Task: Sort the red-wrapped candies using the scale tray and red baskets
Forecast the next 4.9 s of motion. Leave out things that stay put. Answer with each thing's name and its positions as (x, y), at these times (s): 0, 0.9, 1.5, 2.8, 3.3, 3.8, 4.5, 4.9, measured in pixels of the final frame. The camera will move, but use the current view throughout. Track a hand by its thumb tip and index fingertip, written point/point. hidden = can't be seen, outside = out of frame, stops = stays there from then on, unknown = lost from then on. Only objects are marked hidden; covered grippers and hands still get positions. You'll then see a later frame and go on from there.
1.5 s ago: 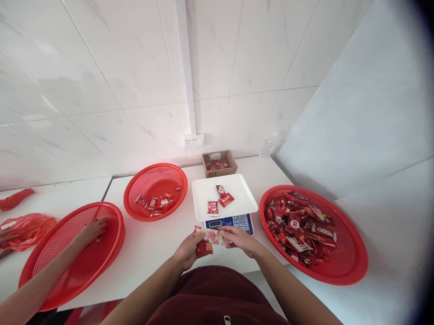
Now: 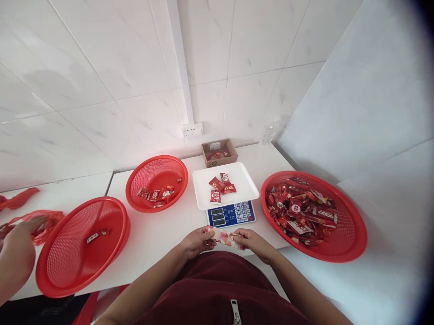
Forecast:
red plastic basket: (157, 183) (157, 183) (157, 183) hidden (152, 237) (102, 261) (88, 259) (88, 259)
red plastic basket: (83, 246) (83, 246) (83, 246) hidden (99, 204) (148, 183) (164, 195) (163, 196)
long pink and white candy packet: (224, 238) (228, 191) (228, 191) (228, 191) (228, 191) (228, 191) (228, 191) (224, 190)
right hand: (231, 236)/(233, 242) (252, 202)/(251, 195) (266, 215)/(268, 208) (266, 215)/(268, 209) (266, 216)/(268, 210) (266, 216)/(268, 210) (250, 202)/(250, 194) (233, 194)/(231, 192)

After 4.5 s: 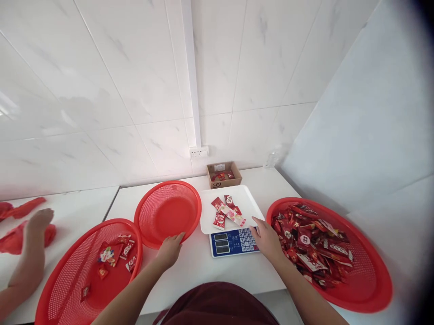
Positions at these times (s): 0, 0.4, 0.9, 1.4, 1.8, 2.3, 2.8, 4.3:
long pink and white candy packet: (232, 215) (230, 214) (173, 223) stops
red candy packet: (218, 203) (218, 203) (218, 203) (218, 203) (218, 203) (218, 203) (218, 203) (203, 203)
red candy packet with white lettering: (220, 219) (220, 219) (217, 222) (224, 217) (207, 235) (184, 219) (172, 204) (172, 204)
red candy packet: (236, 210) (236, 210) (236, 210) (236, 210) (236, 210) (232, 212) (234, 216) (160, 224)
left hand: (181, 243)/(185, 233) (178, 251)/(181, 240) (179, 246)/(182, 239) (192, 241)/(193, 230) (205, 235)/(205, 238) (180, 223)/(181, 226) (192, 238)/(191, 241) (175, 244)/(179, 235)
right hand: (255, 229)/(255, 220) (238, 218)/(235, 216) (214, 224)/(211, 216) (223, 219)/(218, 215) (207, 233)/(206, 231) (237, 217)/(230, 207) (243, 219)/(234, 213) (209, 204)/(206, 203)

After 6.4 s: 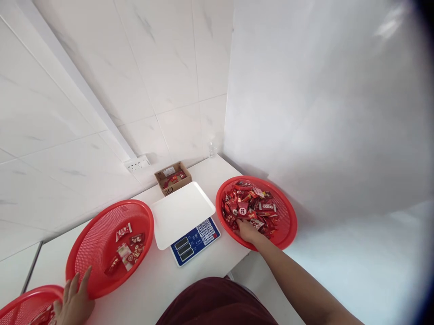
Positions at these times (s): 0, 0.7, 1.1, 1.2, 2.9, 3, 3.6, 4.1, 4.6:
white and red snack packet: hidden hidden hidden hidden hidden hidden (264, 217) (210, 242) (173, 212)
small orange-red candy: hidden hidden hidden hidden hidden hidden (254, 212) (209, 230) (198, 220)
left hand: (87, 296)/(89, 268) (162, 263)/(163, 246) (166, 264)/(165, 251) (169, 261)/(167, 249) (190, 263)/(195, 251) (190, 263)/(194, 251) (198, 257)/(198, 247) (208, 230)/(209, 230) (173, 234)/(173, 234)
right hand: (236, 230)/(236, 222) (250, 227)/(238, 219) unknown

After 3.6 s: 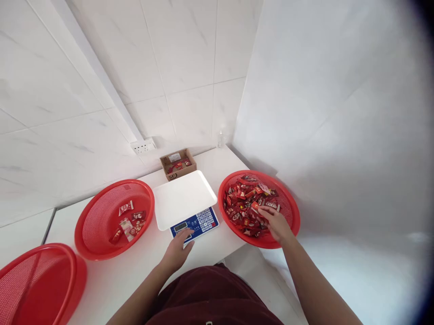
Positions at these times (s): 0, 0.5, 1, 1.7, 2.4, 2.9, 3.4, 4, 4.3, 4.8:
white and red snack packet: (266, 213) (207, 230) (174, 196) stops
small orange-red candy: (256, 207) (209, 218) (199, 207) (193, 200) stops
small red candy: hidden hidden (206, 219) (182, 202) stops
small dark red candy: hidden hidden hidden hidden hidden hidden hidden hidden (218, 220) (178, 217)
small red and gold candy: hidden hidden hidden hidden hidden hidden hidden (261, 210) (226, 219) (210, 227)
plain red candy packet: hidden hidden hidden hidden hidden hidden hidden hidden (221, 230) (208, 238)
left hand: (194, 241)/(196, 232) (207, 218)/(208, 218) (173, 217)/(173, 217) (135, 232)/(135, 230) (170, 241)/(170, 238) (182, 242)/(182, 238) (182, 244)/(183, 241) (182, 240)/(182, 238) (198, 234)/(199, 228) (178, 215)/(176, 213)
right hand: (256, 209)/(257, 208) (212, 223)/(212, 221) (199, 210)/(201, 208) (193, 195)/(194, 190) (248, 221)/(249, 215) (249, 230)/(250, 226) unknown

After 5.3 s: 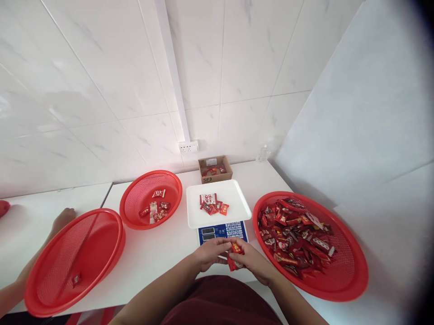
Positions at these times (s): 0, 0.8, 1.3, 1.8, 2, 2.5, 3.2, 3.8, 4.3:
small red and gold candy: (235, 248) (205, 209) stops
plain red candy packet: (233, 263) (236, 260) (253, 252) (288, 246) hidden hidden hidden hidden hidden
left hand: (233, 244)/(234, 245) (214, 212)/(208, 209) (212, 221)/(212, 207) (207, 247)/(208, 235) (207, 250)/(209, 238) (225, 230)/(222, 212) (233, 223)/(229, 209) (185, 230)/(179, 219) (140, 230)/(131, 224)
right hand: (229, 253)/(224, 241) (232, 252)/(229, 239) (249, 245)/(248, 237) (279, 240)/(283, 232) (263, 246)/(264, 234) (264, 251)/(261, 236) (264, 252)/(259, 236) (264, 251)/(261, 236) (272, 256)/(268, 243)

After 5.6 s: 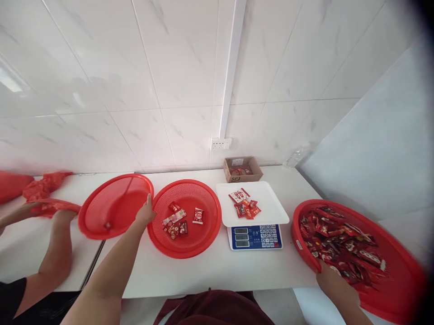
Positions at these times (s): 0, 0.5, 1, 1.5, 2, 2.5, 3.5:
red plastic basket: (116, 206) (158, 187) (176, 194) (182, 191) stops
red plastic basket: (184, 218) (107, 273) (105, 240) stops
white and red snack packet: (239, 196) (239, 196) (239, 196) (239, 196) (239, 196) (239, 196) (205, 189)
left hand: (156, 211)/(149, 194) (137, 219)/(154, 212) (184, 220)/(186, 213) (213, 209)/(212, 202) (244, 215)/(245, 210) (212, 193)/(208, 189) (207, 185)/(202, 176)

